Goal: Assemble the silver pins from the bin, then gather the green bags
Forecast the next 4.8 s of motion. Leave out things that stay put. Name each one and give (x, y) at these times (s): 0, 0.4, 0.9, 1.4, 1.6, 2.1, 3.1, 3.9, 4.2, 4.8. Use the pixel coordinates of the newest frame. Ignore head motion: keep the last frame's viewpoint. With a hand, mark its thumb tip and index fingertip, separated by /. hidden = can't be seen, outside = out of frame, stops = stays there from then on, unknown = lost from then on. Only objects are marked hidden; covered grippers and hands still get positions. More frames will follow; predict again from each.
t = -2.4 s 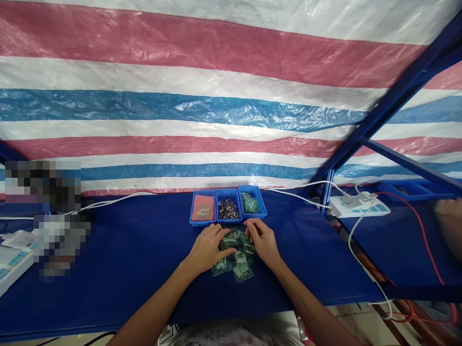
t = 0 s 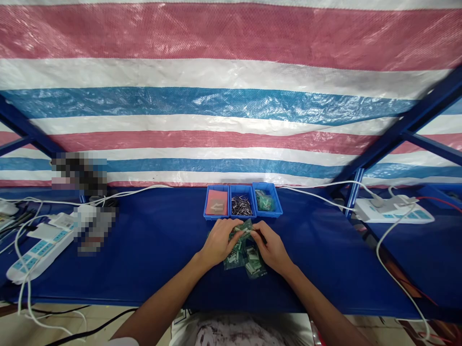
left hand: (241, 233)/(243, 223) (234, 231)/(247, 223) (240, 229)/(239, 226) (243, 231)/(235, 239) (242, 231)/(234, 240) (241, 232)/(243, 227) (245, 235)/(246, 218) (242, 232)/(245, 219) (242, 232)/(245, 219) (245, 237)/(247, 222)
right hand: (253, 232)/(251, 235) (256, 229)/(254, 234) (253, 232)/(248, 232) (255, 231)/(251, 230) (255, 232)/(252, 231) (258, 231)/(254, 236) (257, 232)/(257, 244) (256, 229)/(258, 238) (251, 233)/(252, 237) (252, 232)/(249, 235)

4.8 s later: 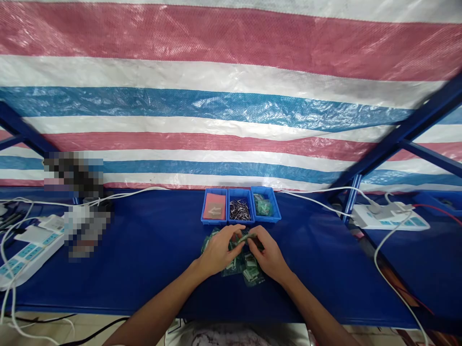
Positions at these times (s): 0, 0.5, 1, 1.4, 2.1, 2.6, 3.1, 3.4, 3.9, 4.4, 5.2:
small green plastic bag: (245, 236) (250, 234) (247, 237) (247, 235) (243, 235) (242, 232) (242, 232) (242, 232) (245, 233) (244, 234) (256, 225)
left hand: (243, 243)/(245, 228) (241, 241)/(245, 227) (240, 241)/(247, 230) (240, 242)/(245, 234) (241, 241)/(235, 244) (239, 238)/(235, 242) (240, 238)/(238, 239) (239, 238)/(237, 240) (235, 235)/(242, 227) (237, 234)/(235, 238) (239, 237)/(242, 233)
right hand: (250, 238)/(247, 241) (259, 233)/(262, 245) (253, 236)/(258, 249) (253, 237)/(255, 247) (252, 237)/(251, 236) (253, 237)/(248, 229) (254, 237)/(246, 233) (250, 239)/(246, 234) (254, 235)/(250, 237) (253, 237)/(250, 232) (265, 224)/(262, 227)

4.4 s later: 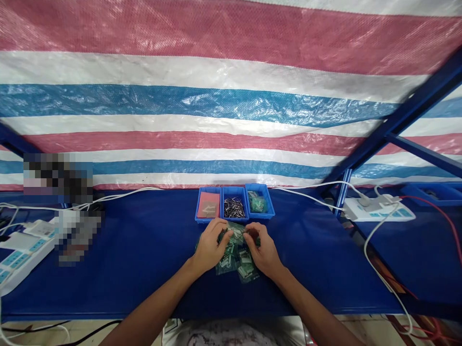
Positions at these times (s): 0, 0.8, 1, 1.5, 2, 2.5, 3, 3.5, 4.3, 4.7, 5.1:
small green plastic bag: (238, 232) (250, 222) (257, 212) (258, 203) stops
left hand: (231, 232)/(229, 236) (233, 235)/(236, 231) (234, 235)/(237, 232) (235, 235)/(238, 235) (236, 237)/(239, 237) (236, 238)/(239, 238) (238, 241)/(240, 238) (246, 258)/(242, 238) (240, 243)/(238, 234) (238, 240)/(238, 234) (242, 246)/(240, 233)
right hand: (247, 234)/(244, 229) (258, 221)/(256, 224) (264, 217)/(260, 219) (270, 214)/(263, 209) (248, 232)/(242, 215) (253, 225)/(257, 204) (257, 222)/(262, 205) (257, 222)/(259, 211) (249, 228)/(247, 233) (246, 229)/(247, 232) (245, 230)/(245, 228)

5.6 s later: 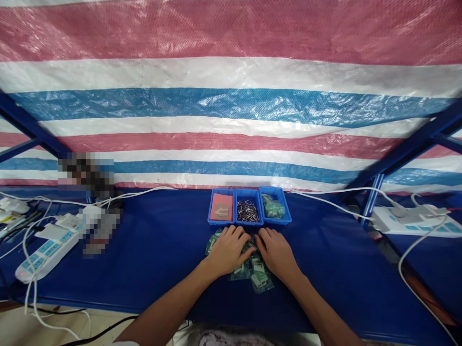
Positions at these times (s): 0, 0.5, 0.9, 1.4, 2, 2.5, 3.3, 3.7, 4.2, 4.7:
small green plastic bag: hidden hidden hidden hidden (254, 249) (253, 242) (247, 231) (247, 230) (247, 231) (249, 233)
left hand: (254, 248)/(250, 242) (253, 247)/(245, 249) (254, 248)/(247, 248) (261, 265)/(252, 252) (250, 251)/(250, 254) (243, 241)/(243, 246) (237, 229)/(238, 237) (237, 229)/(238, 236) (238, 230)/(239, 237) (240, 232)/(240, 239)
right hand: (257, 235)/(259, 243) (256, 237)/(263, 249) (270, 227)/(274, 244) (260, 231)/(260, 247) (255, 235)/(255, 248) (266, 232)/(272, 250) (263, 233)/(259, 243) (262, 233)/(259, 242) (251, 242)/(253, 242) (248, 245)/(256, 244)

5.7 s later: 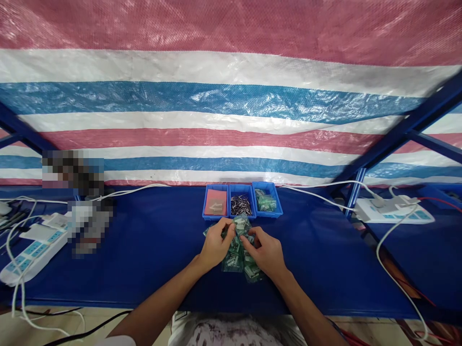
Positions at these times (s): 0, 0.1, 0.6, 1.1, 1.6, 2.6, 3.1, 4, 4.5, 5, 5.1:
right hand: (243, 237)/(249, 237) (243, 236)/(249, 237) (244, 236)/(249, 237) (245, 234)/(250, 236) (248, 232)/(251, 236) (251, 230)/(246, 227) (250, 231)/(247, 231) (252, 232)/(249, 227) (254, 231)/(251, 233) (258, 227)/(256, 224) (258, 227)/(255, 224)

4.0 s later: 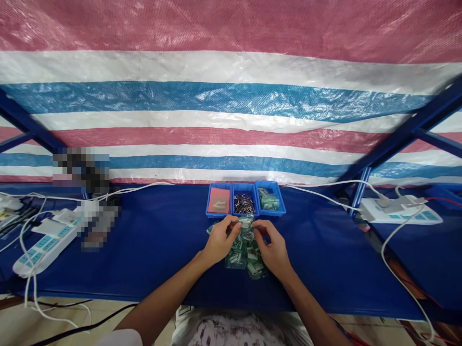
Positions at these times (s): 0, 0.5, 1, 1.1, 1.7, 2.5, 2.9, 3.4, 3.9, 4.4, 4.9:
left hand: (241, 225)/(241, 227) (243, 227)/(242, 228) (243, 229)/(245, 225) (243, 230)/(246, 225) (243, 229)/(245, 227) (243, 228)/(244, 227) (242, 227)/(243, 226) (242, 227)/(242, 226) (244, 230)/(243, 231) (247, 235)/(246, 221) (249, 239)/(247, 221)

